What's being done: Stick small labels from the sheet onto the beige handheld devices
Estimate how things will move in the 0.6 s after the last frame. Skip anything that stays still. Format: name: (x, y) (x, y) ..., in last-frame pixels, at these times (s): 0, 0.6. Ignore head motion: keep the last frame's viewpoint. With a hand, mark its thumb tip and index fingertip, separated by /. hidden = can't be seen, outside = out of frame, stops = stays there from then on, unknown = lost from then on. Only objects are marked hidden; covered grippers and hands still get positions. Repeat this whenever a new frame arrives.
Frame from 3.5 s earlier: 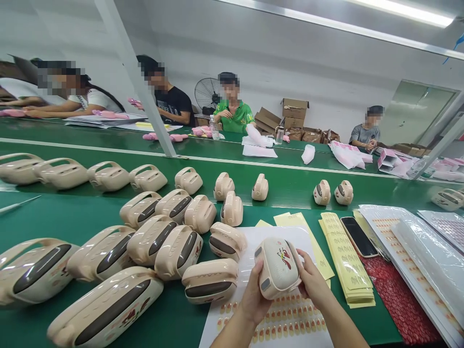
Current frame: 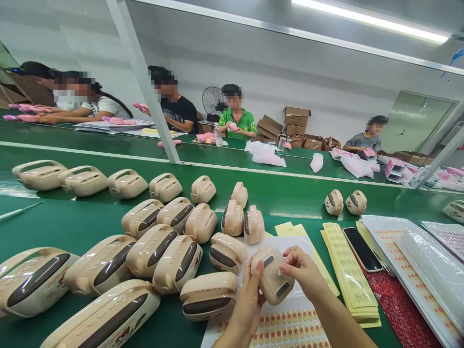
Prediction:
small clear printed label: (280, 271) (268, 275)
right hand: (277, 266)/(284, 269) (294, 254)/(293, 251)

